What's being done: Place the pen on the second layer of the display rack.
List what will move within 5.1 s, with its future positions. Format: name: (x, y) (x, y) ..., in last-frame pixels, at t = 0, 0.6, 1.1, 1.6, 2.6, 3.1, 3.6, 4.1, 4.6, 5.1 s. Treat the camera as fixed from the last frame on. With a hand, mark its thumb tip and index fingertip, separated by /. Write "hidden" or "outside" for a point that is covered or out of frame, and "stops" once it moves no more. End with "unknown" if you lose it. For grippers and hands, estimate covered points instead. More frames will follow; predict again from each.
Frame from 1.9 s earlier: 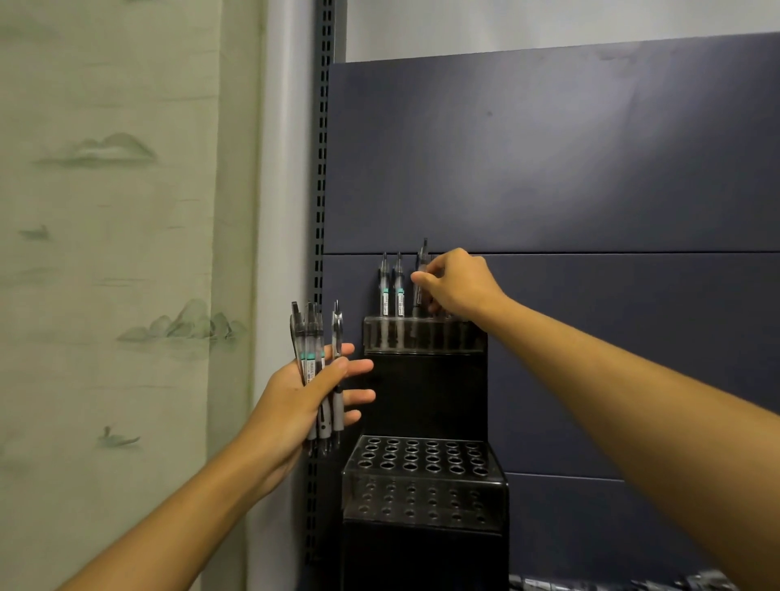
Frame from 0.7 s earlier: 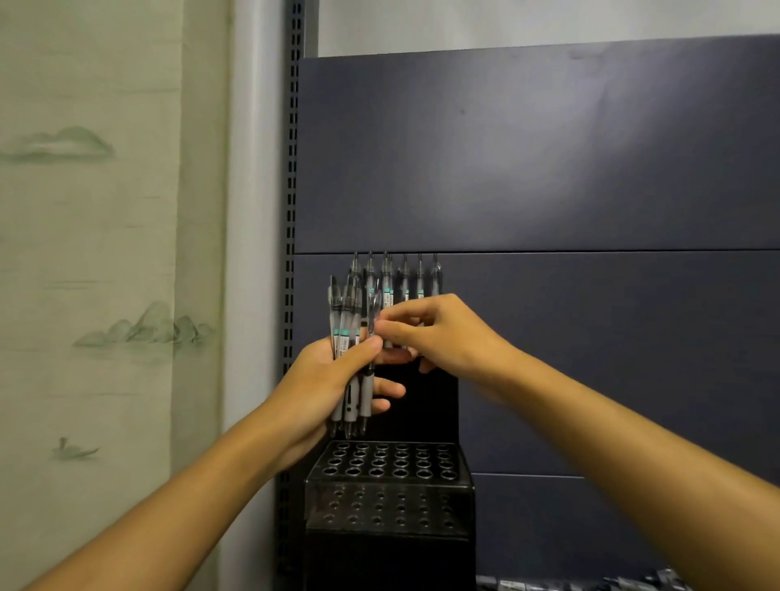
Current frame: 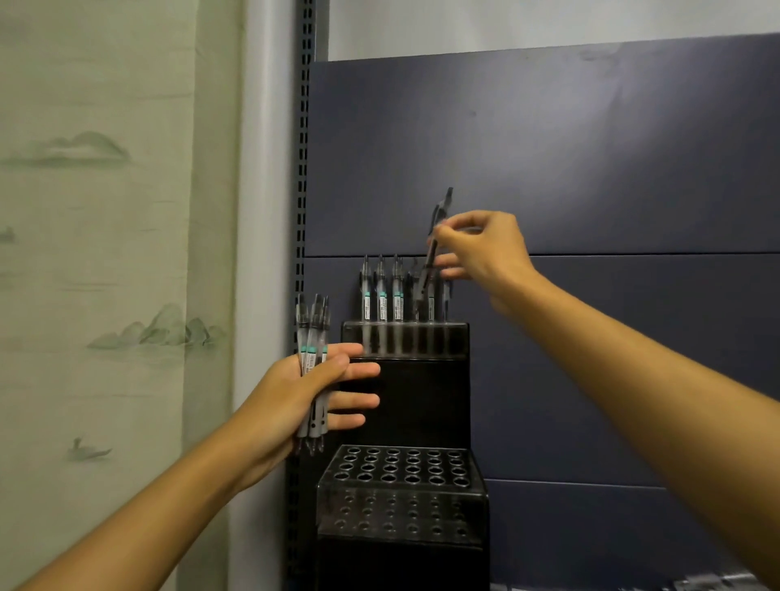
bunch of grey gel pens: (312, 372) (301, 376) (303, 377) (353, 371) (339, 372) (326, 378) (327, 373) (347, 361) (332, 363) (306, 365)
grey gel pen: (434, 244) (413, 286) (410, 302) (432, 303) stops
grey gel pen: hidden hidden hidden (366, 367) (439, 249) (439, 270) (430, 302) stops
grey gel pen: hidden hidden hidden hidden (350, 376) (338, 381) (338, 376) (367, 364) (393, 310) (475, 255)
left hand: (346, 352)/(364, 344) (334, 360)/(351, 352) (337, 359)/(353, 353) (393, 352)/(413, 350) (370, 358)/(390, 348) (357, 360)/(376, 350) (358, 354)/(377, 344) (383, 344)/(404, 336) (368, 343)/(388, 330) (344, 353)/(362, 347)
right hand: (437, 228)/(438, 233) (415, 272)/(420, 277) (408, 279)/(426, 281) (366, 336)/(361, 340) (441, 226)/(448, 223) (440, 252)/(446, 245) (420, 285)/(436, 294) (366, 332)/(368, 324) (395, 277)/(397, 279) (479, 235)/(484, 234)

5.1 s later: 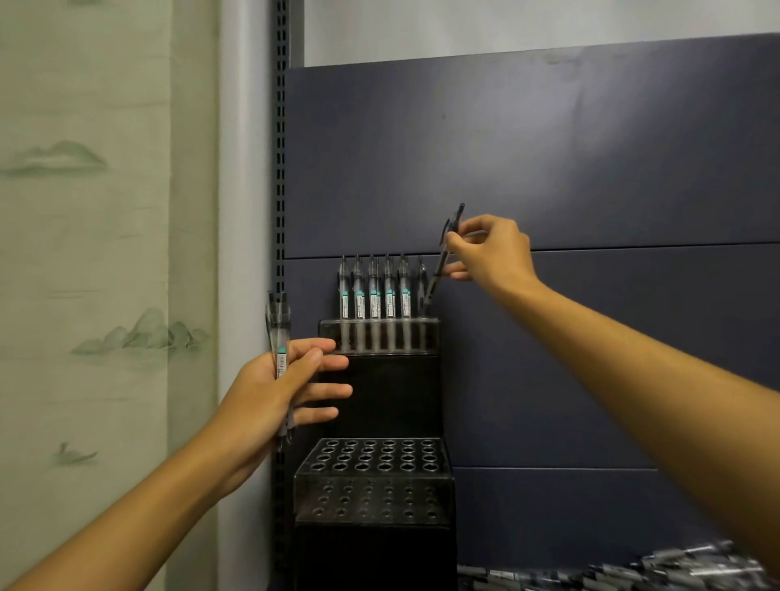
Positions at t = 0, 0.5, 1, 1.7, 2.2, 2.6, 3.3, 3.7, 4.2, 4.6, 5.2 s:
bunch of grey gel pens: (282, 363) (293, 367) (294, 370) (314, 350) hidden hidden hidden hidden hidden hidden hidden
grey gel pen: (445, 253) (424, 282) (420, 300) stops
grey gel pen: hidden hidden hidden (327, 331) (337, 299) (363, 251) (357, 260) (340, 282) (342, 281) (344, 282) (340, 289)
grey gel pen: hidden hidden hidden hidden (277, 368) (243, 377) (234, 389) (234, 391) (248, 389) (244, 395) (247, 399)
left hand: (318, 350)/(336, 344) (329, 352)/(346, 350) (332, 355)/(348, 355) (362, 352)/(369, 356) (310, 344)/(335, 351) (276, 357)/(301, 366) (267, 366)/(292, 377) (266, 368)/(291, 379) (280, 367)/(303, 375) (276, 372)/(300, 381) (280, 377)/(304, 385)
right hand: (448, 235)/(454, 233) (419, 268)/(428, 268) (412, 283)/(425, 292) (319, 328)/(331, 335) (342, 282)/(335, 294) (363, 233)/(362, 232) (353, 249)/(357, 242) (336, 269)/(340, 261) (338, 269)/(344, 277) (339, 271)/(350, 286) (339, 283)/(342, 287)

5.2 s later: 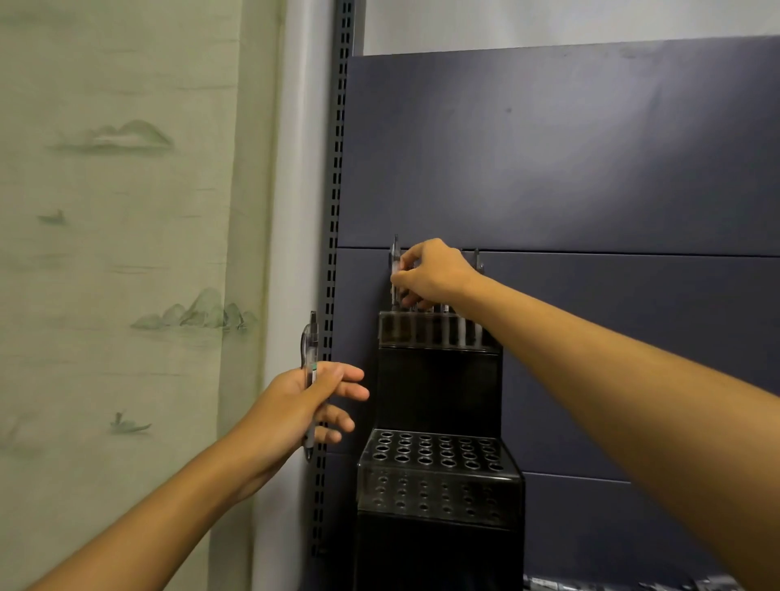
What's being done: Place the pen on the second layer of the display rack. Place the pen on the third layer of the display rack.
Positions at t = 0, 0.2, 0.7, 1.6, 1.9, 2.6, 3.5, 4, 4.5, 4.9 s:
grey gel pen: (310, 383) (307, 388) (366, 340) (427, 251) (413, 285) (421, 295) stops
left hand: (342, 364)/(363, 374) (339, 367)/(360, 377) (394, 321)/(417, 331) (327, 371)/(344, 368) (335, 376)/(353, 372) (468, 376)/(486, 363) outside outside outside outside
right hand: (396, 274)/(397, 278) (394, 282)/(399, 291) (362, 314)/(367, 313) (427, 235)/(433, 229) (411, 269)/(416, 280) (487, 350)/(477, 321) outside outside outside outside

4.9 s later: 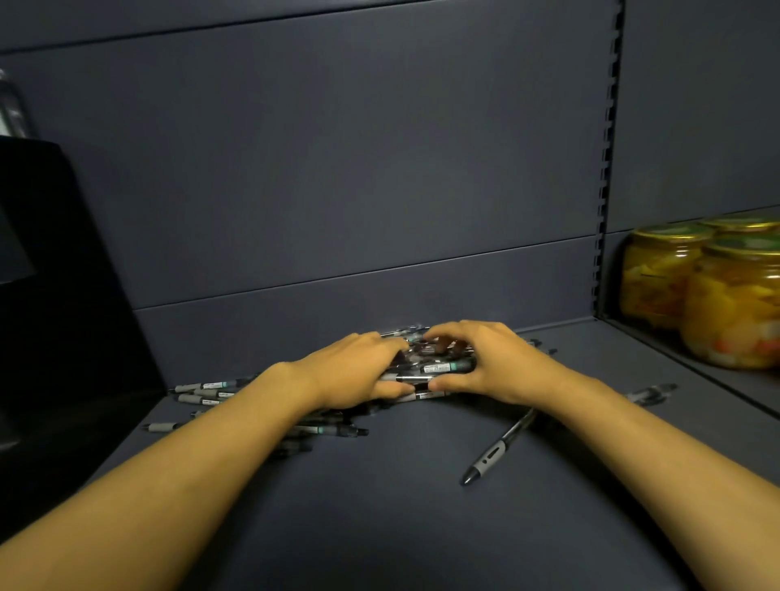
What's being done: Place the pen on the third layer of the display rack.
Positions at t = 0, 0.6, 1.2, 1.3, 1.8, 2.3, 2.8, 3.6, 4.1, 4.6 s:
large bunch of grey gel pens: (412, 366) (369, 322) (412, 330) (418, 327) (401, 269) (361, 301) (379, 346) (386, 345) (386, 357) (385, 342)
grey gel pen: hidden (334, 384) (349, 417) (360, 432) (377, 469) stops
left hand: (414, 387)/(411, 359) (373, 330)/(368, 296) (400, 347)/(411, 301) (406, 343)/(420, 298) (402, 281)/(415, 259) (361, 312)/(364, 286) (360, 350)/(353, 320) (377, 365)/(348, 308) (365, 367)/(389, 359) (369, 361)/(371, 328)
right hand: (426, 385)/(419, 333) (455, 291)/(448, 273) (423, 329)/(419, 323) (422, 325)/(417, 322) (360, 269)/(372, 238) (305, 294)/(315, 273) (316, 342)/(319, 310) (323, 347)/(329, 324) (307, 373)/(330, 337) (319, 334)/(325, 331)

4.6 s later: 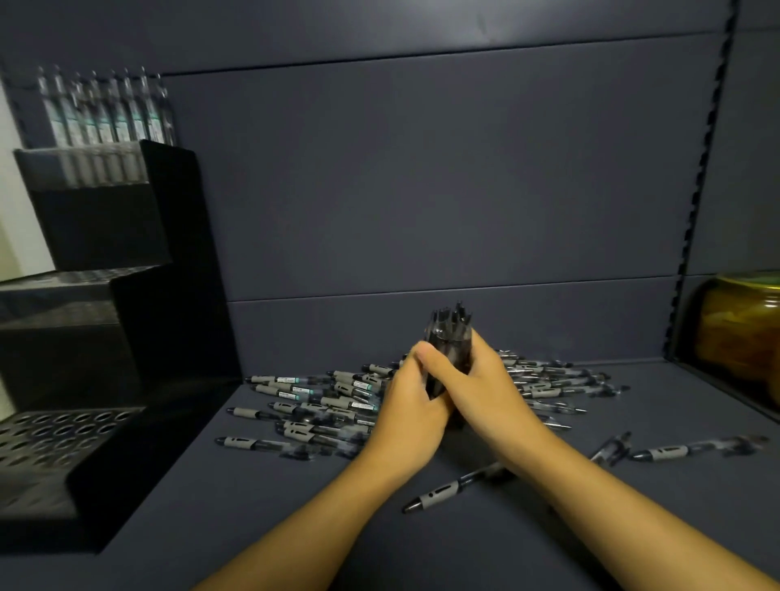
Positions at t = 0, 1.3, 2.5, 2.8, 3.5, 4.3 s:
large bunch of grey gel pens: (446, 359) (32, 181) outside outside outside outside
grey gel pen: hidden outside outside outside (6, 100) outside
grey gel pen: hidden hidden outside outside outside (3, 159)
left hand: (454, 375)/(458, 344) (49, 155)/(93, 164) outside outside outside/(2, 176) outside/(38, 144)
right hand: (416, 344)/(419, 341) (45, 132)/(65, 109) (73, 46)/(89, 30) (67, 52)/(87, 37) (88, 102)/(110, 116) outside/(27, 141)

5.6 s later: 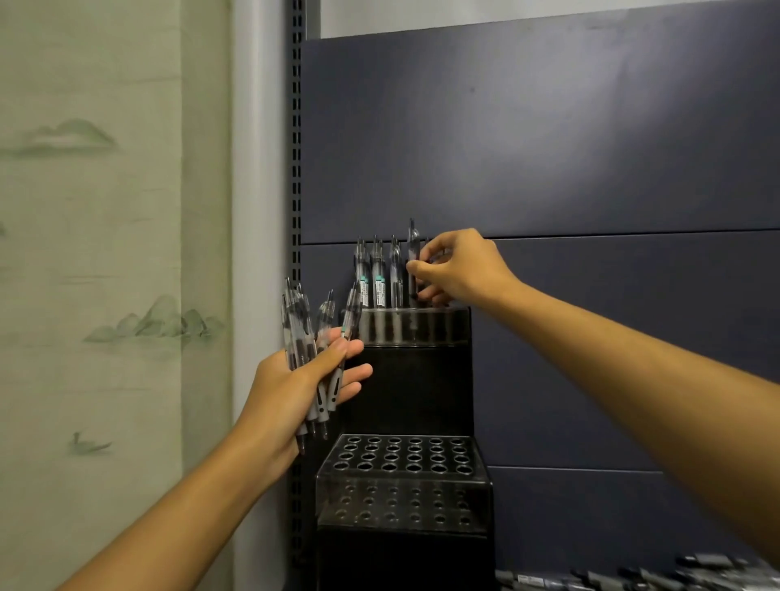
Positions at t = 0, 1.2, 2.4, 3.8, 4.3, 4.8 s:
large bunch of grey gel pens: (314, 363) (313, 359) (320, 367) (298, 369) (305, 373) (312, 378)
grey gel pen: (413, 268) (414, 289) stops
grey gel pen: (342, 349) (442, 219) (433, 283) (430, 290) stops
grey gel pen: hidden (332, 356) (339, 359) (475, 236) (451, 268) (448, 284)
left hand: (344, 337)/(347, 325) (347, 328)/(361, 321) (358, 340)/(372, 334) (334, 346)/(353, 331) (343, 353)/(358, 337) (353, 355)/(363, 340)
right hand: (409, 263)/(418, 267) (445, 198)/(450, 199) (423, 265)/(447, 281) (477, 210)/(476, 214) (442, 247)/(451, 252) (436, 265)/(455, 270)

